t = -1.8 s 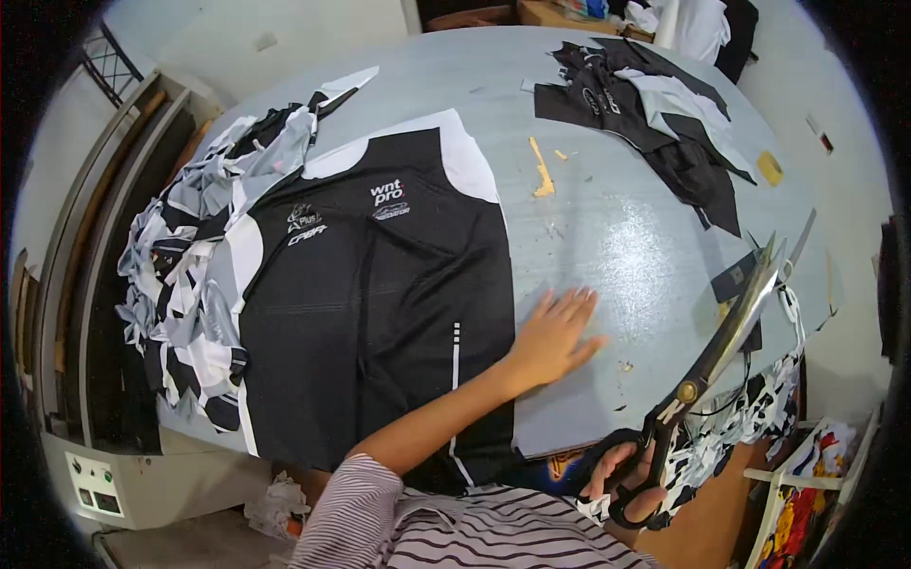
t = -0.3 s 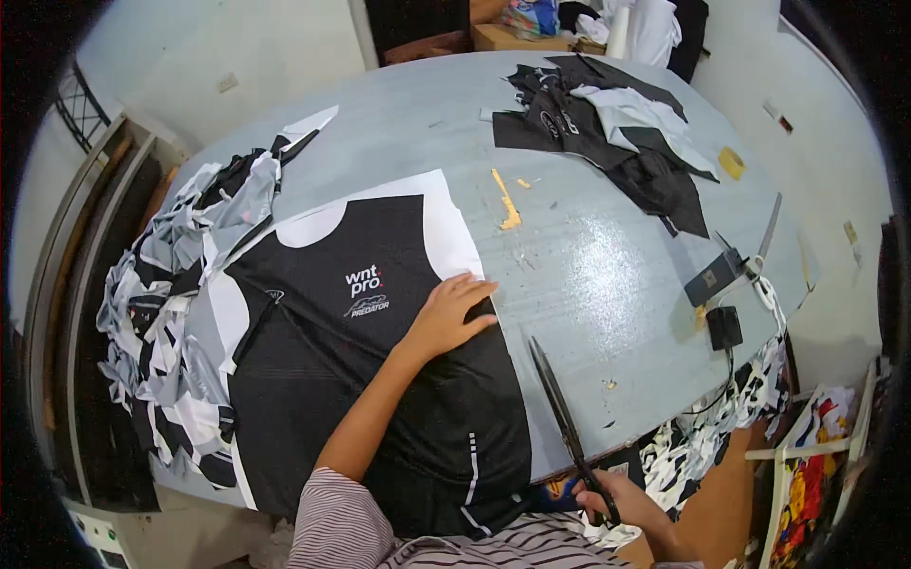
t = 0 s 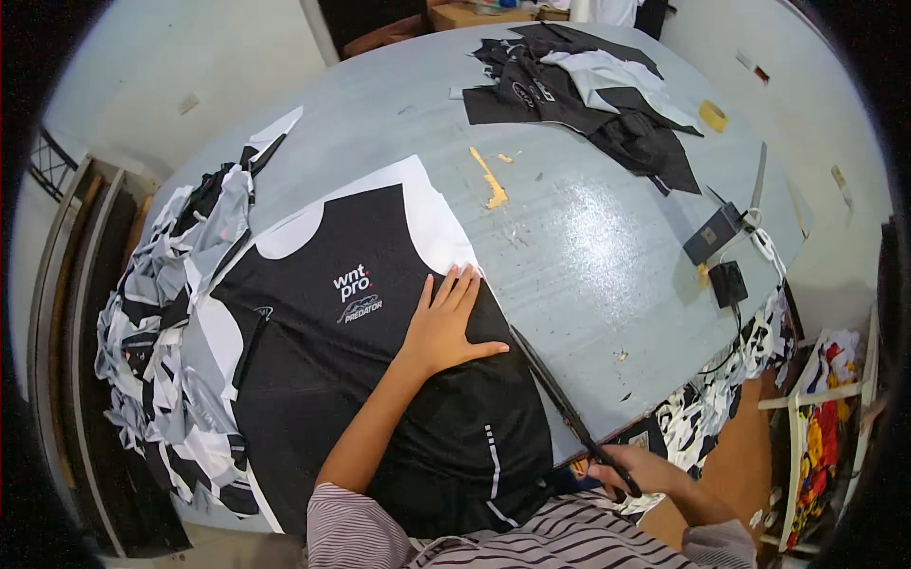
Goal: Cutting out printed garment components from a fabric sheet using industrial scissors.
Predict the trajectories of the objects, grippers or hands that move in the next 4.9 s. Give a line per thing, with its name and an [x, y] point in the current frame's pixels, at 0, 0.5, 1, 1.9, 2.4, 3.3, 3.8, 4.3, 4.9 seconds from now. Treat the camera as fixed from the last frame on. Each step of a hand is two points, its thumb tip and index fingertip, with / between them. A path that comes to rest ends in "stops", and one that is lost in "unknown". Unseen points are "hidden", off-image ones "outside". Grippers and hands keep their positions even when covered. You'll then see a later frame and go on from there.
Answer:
large black-handled scissors: [572, 418] [609, 407] [579, 400] [550, 382] [553, 383] [559, 375] [558, 376] [557, 370] [551, 365]
right hand: [587, 470]/[595, 474] [637, 446]/[645, 458] [597, 437]/[608, 454] [557, 426]/[573, 448] [557, 430]/[575, 449] [558, 425]/[586, 436] [557, 423]/[585, 436] [559, 417]/[585, 430] [551, 412]/[583, 429]

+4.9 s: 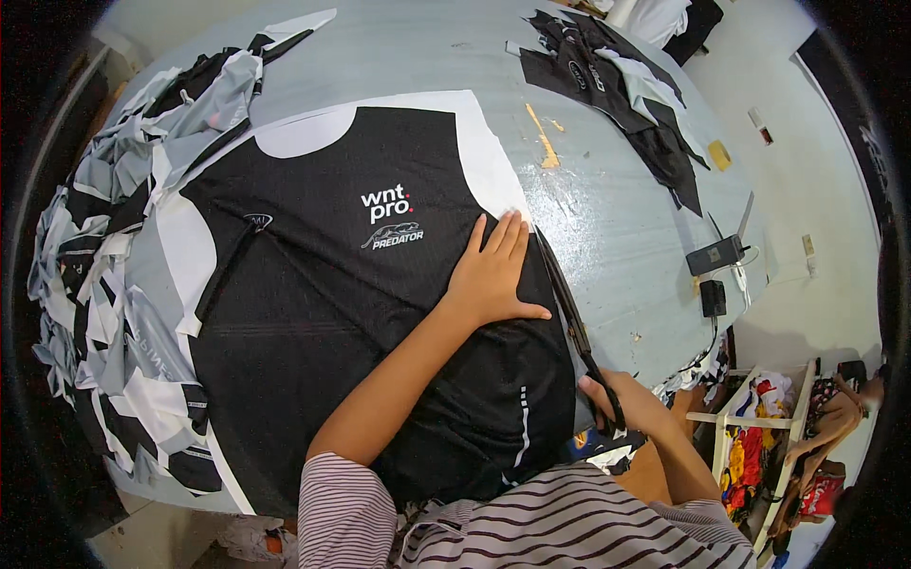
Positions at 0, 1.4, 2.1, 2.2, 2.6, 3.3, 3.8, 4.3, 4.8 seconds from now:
large black-handled scissors: [576, 334] [593, 396] [575, 374] [574, 372] [578, 375] [579, 384] stops
black printed shirt panel with white margins: [372, 293] [352, 338] stops
left hand: [546, 315]/[523, 226] [489, 380]/[458, 301] [497, 386]/[460, 300] stops
right hand: [579, 379]/[594, 400] [637, 450]/[621, 428] [622, 431]/[617, 402] [621, 429]/[618, 401] [623, 430]/[623, 399] [613, 419]/[625, 414] [611, 422]/[621, 422] stops

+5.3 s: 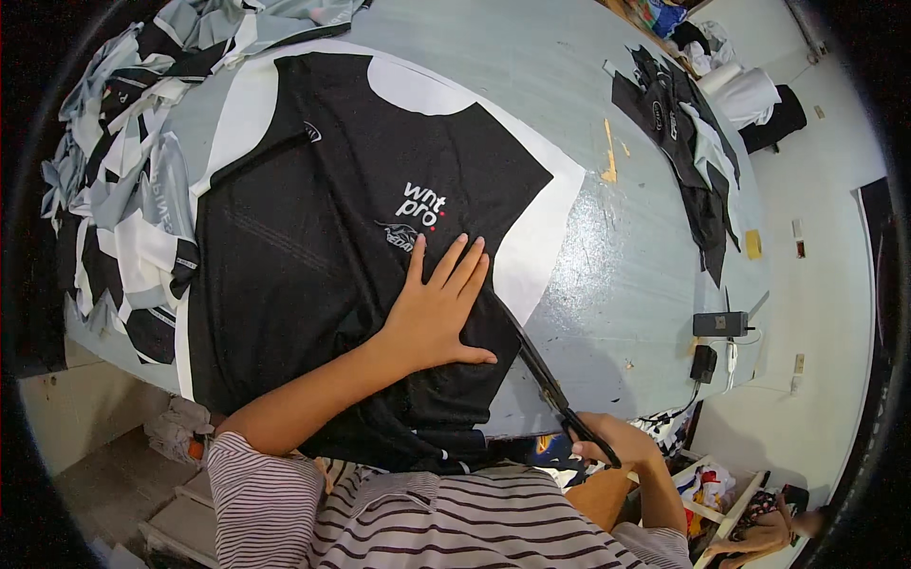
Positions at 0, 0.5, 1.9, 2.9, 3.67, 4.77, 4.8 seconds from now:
large black-handled scissors: [552, 391] [547, 382] [548, 388] [569, 397] [542, 373] stops
black printed shirt panel with white margins: [363, 260] hidden [363, 262] [396, 265] [402, 251] stops
right hand: [567, 446]/[577, 443] [560, 435]/[574, 439] [551, 440]/[564, 448] [577, 450]/[583, 453] [547, 429]/[540, 439] [543, 430]/[545, 451] [542, 429]/[545, 451]

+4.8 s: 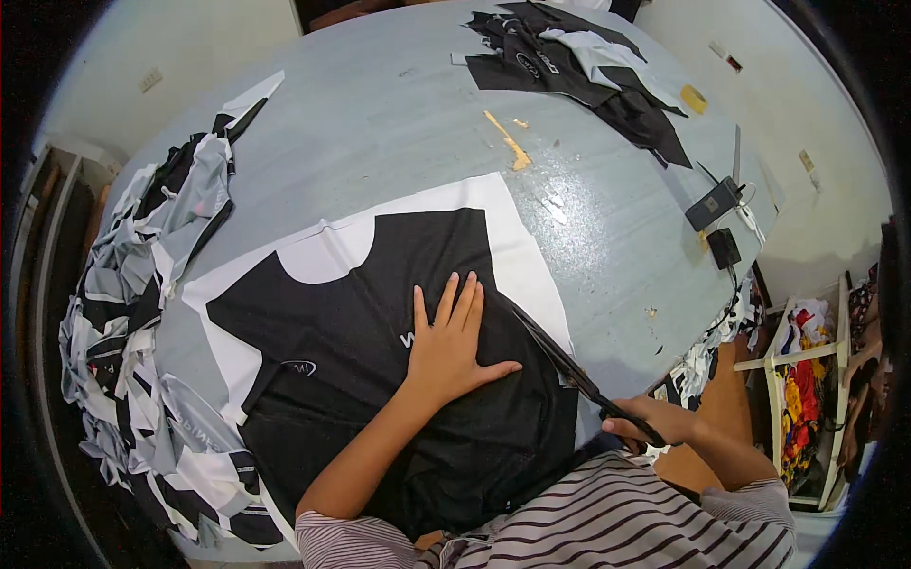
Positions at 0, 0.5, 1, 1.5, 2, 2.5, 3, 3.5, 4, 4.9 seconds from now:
large black-handled scissors: [581, 377] [580, 380] [566, 373] [562, 364] [559, 361] [560, 360] [560, 358] [550, 347] [549, 341] [527, 326]
left hand: [516, 368]/[475, 286] [518, 368]/[475, 287] [521, 370]/[478, 287] [506, 349]/[473, 277] [505, 361]/[463, 277] [509, 365]/[461, 282] unknown
right hand: [603, 424]/[621, 435] [602, 428]/[621, 438] [582, 423]/[594, 434] [568, 407]/[580, 420] [567, 405]/[579, 422] [567, 407]/[579, 418] [566, 405]/[585, 417] [552, 392]/[568, 414] [552, 387]/[570, 406] [528, 356]/[554, 396]

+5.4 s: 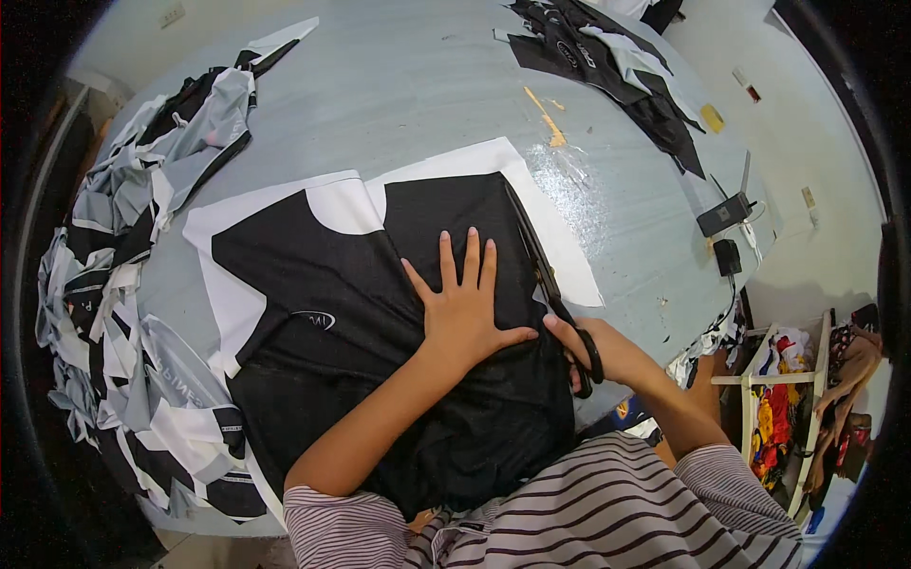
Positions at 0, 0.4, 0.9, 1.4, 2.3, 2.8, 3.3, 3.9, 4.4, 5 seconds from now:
large black-handled scissors: [548, 282] [547, 273] [544, 266] [582, 303] [609, 292] [655, 295] [662, 294] [594, 329] [659, 305] [590, 391]
black printed shirt panel with white margins: [401, 326] [399, 325] [397, 324] [395, 324] [376, 311] [333, 253] [349, 252] [323, 282] [355, 277] [345, 271]
right hand: [547, 313]/[564, 358] [547, 301]/[560, 346] [545, 290]/[563, 334] [603, 331]/[603, 365] [629, 309]/[618, 343] [658, 313]/[636, 336] [670, 326]/[649, 351] [619, 369]/[618, 392] [669, 334]/[653, 358] [628, 432]/[616, 449]

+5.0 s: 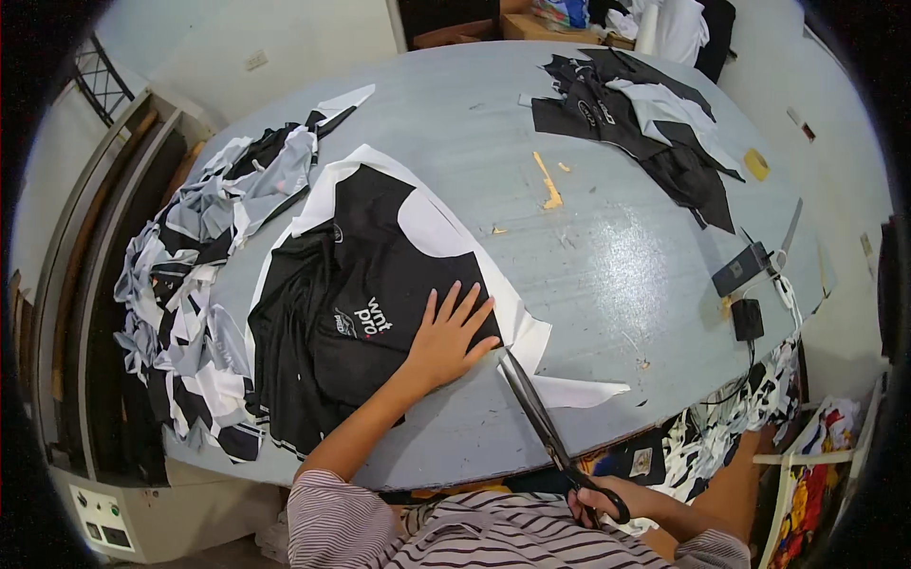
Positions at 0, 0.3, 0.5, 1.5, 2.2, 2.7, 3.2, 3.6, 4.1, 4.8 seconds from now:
large black-handled scissors: [552, 441] [550, 426] [542, 415] [536, 401] [540, 404] [541, 407] [535, 391] [536, 387] [538, 384] [544, 385]
right hand: [577, 489]/[571, 505] [562, 464]/[561, 489] [550, 461]/[556, 485] [540, 449]/[556, 473] [541, 451]/[552, 468] [539, 452]/[560, 476] [529, 435]/[553, 457] [530, 438]/[555, 453] [533, 427]/[554, 449] [535, 430]/[563, 446]

